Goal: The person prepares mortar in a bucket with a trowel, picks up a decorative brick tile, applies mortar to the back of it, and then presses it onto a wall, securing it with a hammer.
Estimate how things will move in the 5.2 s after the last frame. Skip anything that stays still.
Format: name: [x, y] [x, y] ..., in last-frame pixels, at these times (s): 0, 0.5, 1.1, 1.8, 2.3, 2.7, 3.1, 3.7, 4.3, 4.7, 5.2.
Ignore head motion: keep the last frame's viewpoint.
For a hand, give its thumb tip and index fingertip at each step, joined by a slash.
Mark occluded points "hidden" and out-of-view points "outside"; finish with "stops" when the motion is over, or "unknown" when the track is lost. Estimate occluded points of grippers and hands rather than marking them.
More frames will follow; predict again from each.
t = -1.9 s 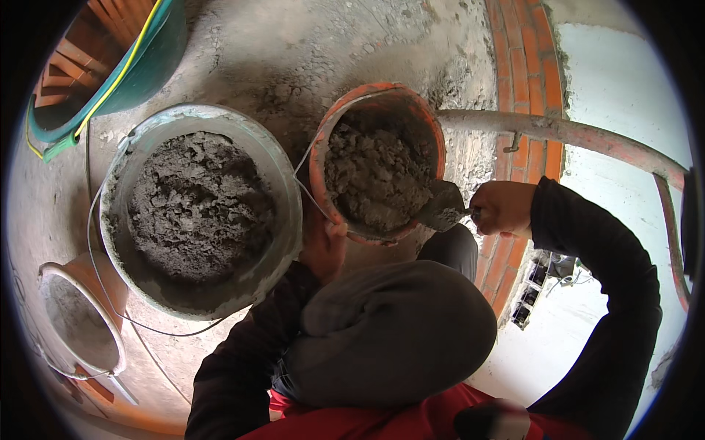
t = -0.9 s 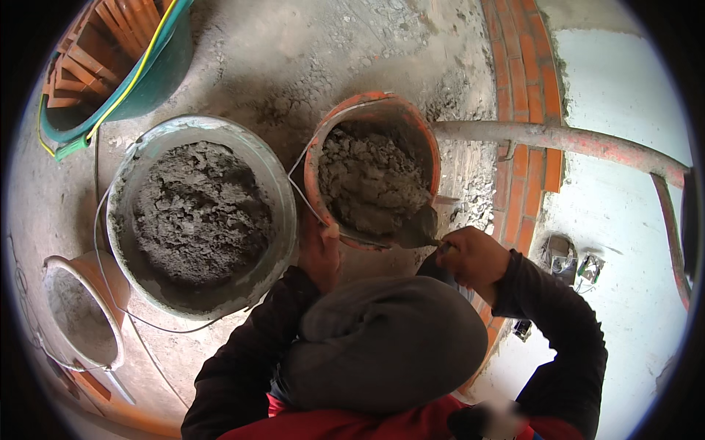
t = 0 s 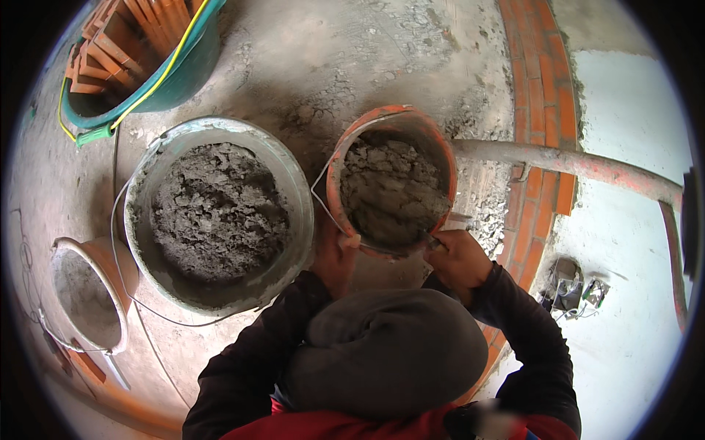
steel trowel with wooden handle: [427, 232] [438, 219] [445, 201] [446, 189] [440, 207] [470, 197] [425, 209] [452, 195] [439, 215] [443, 183] [428, 203]
left hand: [354, 240]/[342, 215] [356, 239]/[347, 212] [357, 241]/[345, 212] [356, 233]/[344, 201] [357, 237]/[345, 207] [358, 236]/[349, 206] [361, 236]/[350, 204] [356, 236]/[348, 206] stops
right hand: [432, 255]/[430, 258] [433, 255]/[428, 255] [446, 247]/[453, 231] [488, 211]/[494, 228] [478, 228]/[486, 236] [502, 231]/[511, 233] [423, 218]/[434, 229] [465, 234]/[475, 225] [479, 227]/[490, 247] [480, 210]/[494, 209] [489, 241]/[490, 233]

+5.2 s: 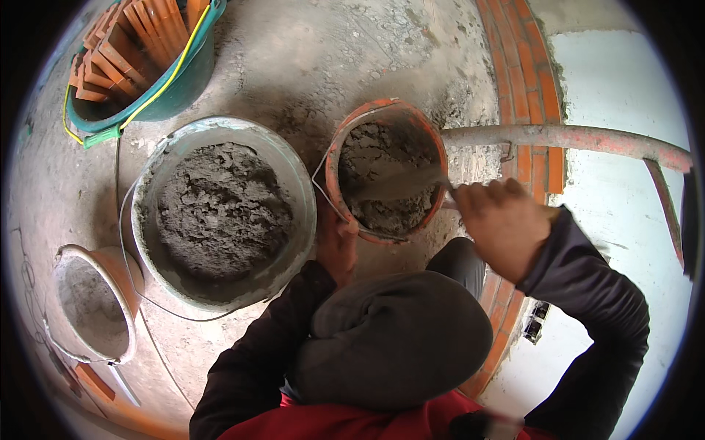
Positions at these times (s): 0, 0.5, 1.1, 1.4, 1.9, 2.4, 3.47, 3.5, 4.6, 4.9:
steel trowel with wooden handle: [419, 180] [439, 172] [454, 188] [416, 197] [424, 173] [421, 184] [412, 227] [411, 227] [418, 203] [407, 194]
right hand: [481, 209]/[481, 202] [484, 216]/[489, 209] [483, 213]/[495, 221] [417, 207]/[431, 225] [446, 218]/[451, 200] [452, 213]/[463, 213] [428, 224]/[440, 235] [428, 223]/[440, 234] [447, 215]/[460, 223] [437, 204]/[447, 206]

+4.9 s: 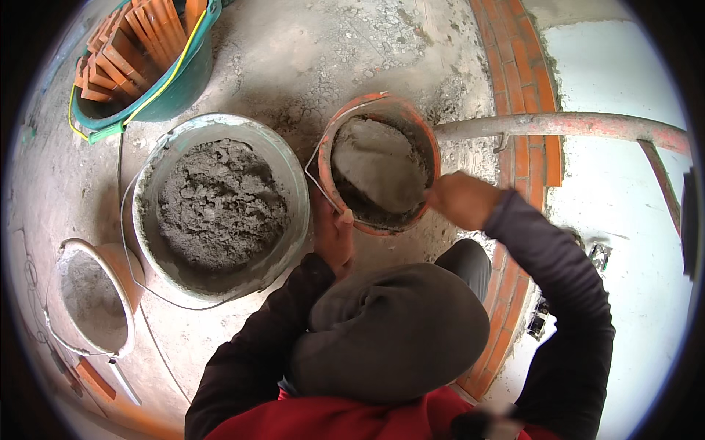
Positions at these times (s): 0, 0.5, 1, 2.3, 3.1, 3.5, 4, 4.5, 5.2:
steel trowel with wooden handle: [399, 187] [428, 171] [418, 214] [439, 152] [448, 145] [430, 151] [394, 159] [427, 198] [460, 243]
orange mortar bucket: [379, 163] [377, 164] [377, 165] [376, 158] [373, 142] stops
left hand: [350, 212]/[336, 186] [349, 218]/[335, 186] [348, 220]/[337, 194] [346, 214]/[332, 181] [336, 267]/[337, 252] [354, 355]/[351, 276] [164, 70]/[173, 43] outside [152, 9]/[154, 0]
right hand: [428, 196]/[439, 198] [468, 193]/[466, 189] [428, 227]/[425, 216] [492, 187]/[489, 176] [484, 198]/[488, 184] [452, 208]/[463, 198] [417, 206]/[419, 190] [451, 234]/[448, 212] [469, 284]/[471, 272]

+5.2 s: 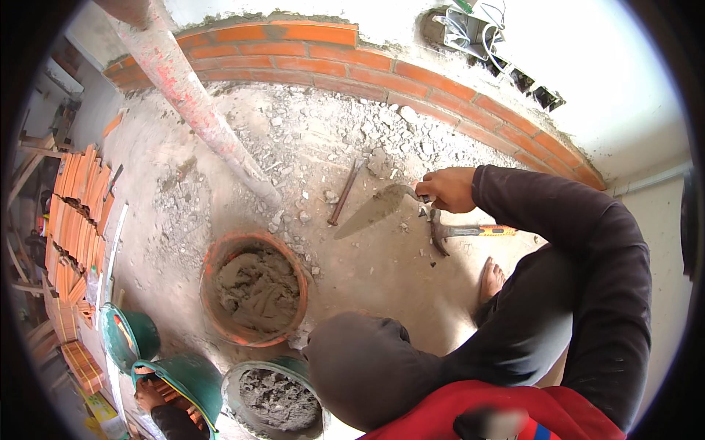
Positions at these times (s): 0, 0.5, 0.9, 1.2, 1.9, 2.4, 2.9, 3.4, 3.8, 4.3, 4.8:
steel trowel with wooden handle: [383, 203] [367, 225] [360, 196] [354, 188] [325, 211] [332, 190] [286, 217] [270, 258] [286, 293] [264, 276] [267, 269]
terracotta brick tile: hidden hidden hidden hidden hidden [182, 411] outside [211, 430] [227, 430] [230, 418] [234, 413]
left hand: [147, 383]/[141, 380] [156, 388]/[151, 391] [184, 408]/[179, 405] [180, 406]/[172, 406] [189, 408]/[179, 400] [189, 429]/[178, 426] outside/[176, 430] [208, 418]/[195, 416] [233, 404]/[219, 411] [244, 399]/[222, 404] [249, 396]/[229, 399]
right hand: [436, 206]/[424, 197] [421, 223]/[408, 216] [402, 201]/[395, 194] [395, 195]/[387, 187] [376, 209]/[369, 202] [377, 192]/[371, 186] [342, 211]/[335, 199] [298, 240]/[302, 224] [294, 279]/[309, 265] [298, 255]/[284, 248] [278, 244]/[286, 222]

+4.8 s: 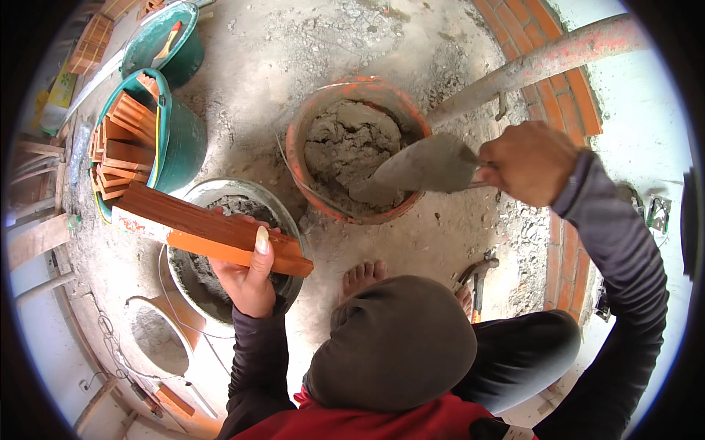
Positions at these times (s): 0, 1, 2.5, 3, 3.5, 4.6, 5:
steel trowel with wooden handle: [435, 165] [454, 195] [583, 191] [587, 208] [567, 195] [573, 159] [566, 180]
terracotta brick tile: [213, 230] [209, 224] [537, 162] [538, 168] [517, 158] [529, 166] [541, 174]
left hand: [264, 236]/[220, 207] [229, 221]/[211, 188] [570, 136]/[524, 125] [575, 135]/[526, 122] [560, 129]/[503, 106] [575, 136]/[518, 111] [587, 153]/[529, 115]
right hand: [485, 171]/[497, 166] [481, 229]/[484, 223] [581, 219]/[576, 224] [582, 236]/[574, 241] [554, 232]/[553, 229] [557, 167]/[546, 166] [544, 196]/[543, 196]

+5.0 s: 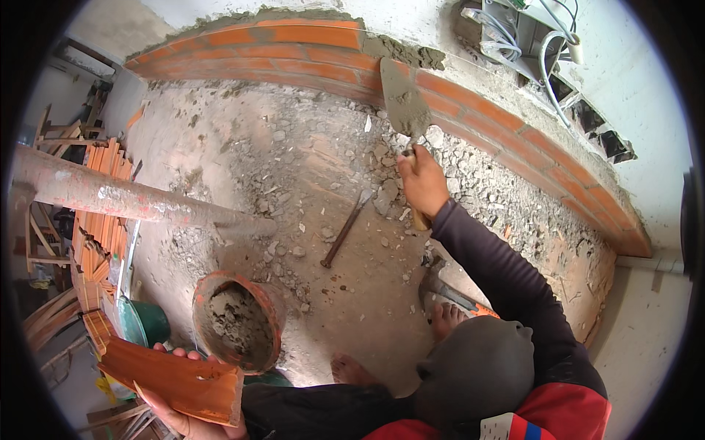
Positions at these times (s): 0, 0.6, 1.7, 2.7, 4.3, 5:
steel trowel with wooden handle: [407, 108] [452, 113] [444, 94] [444, 70] [449, 82] [423, 67]
left hand: [143, 387]/[158, 344] [142, 384]/[159, 343] [141, 389]/[155, 339] [141, 376]/[161, 329] stops
right hand: [401, 159]/[410, 152] [449, 168]/[444, 164] [465, 117]/[455, 129] [486, 119]/[480, 97] [476, 150]/[476, 121] [464, 126]/[456, 106]

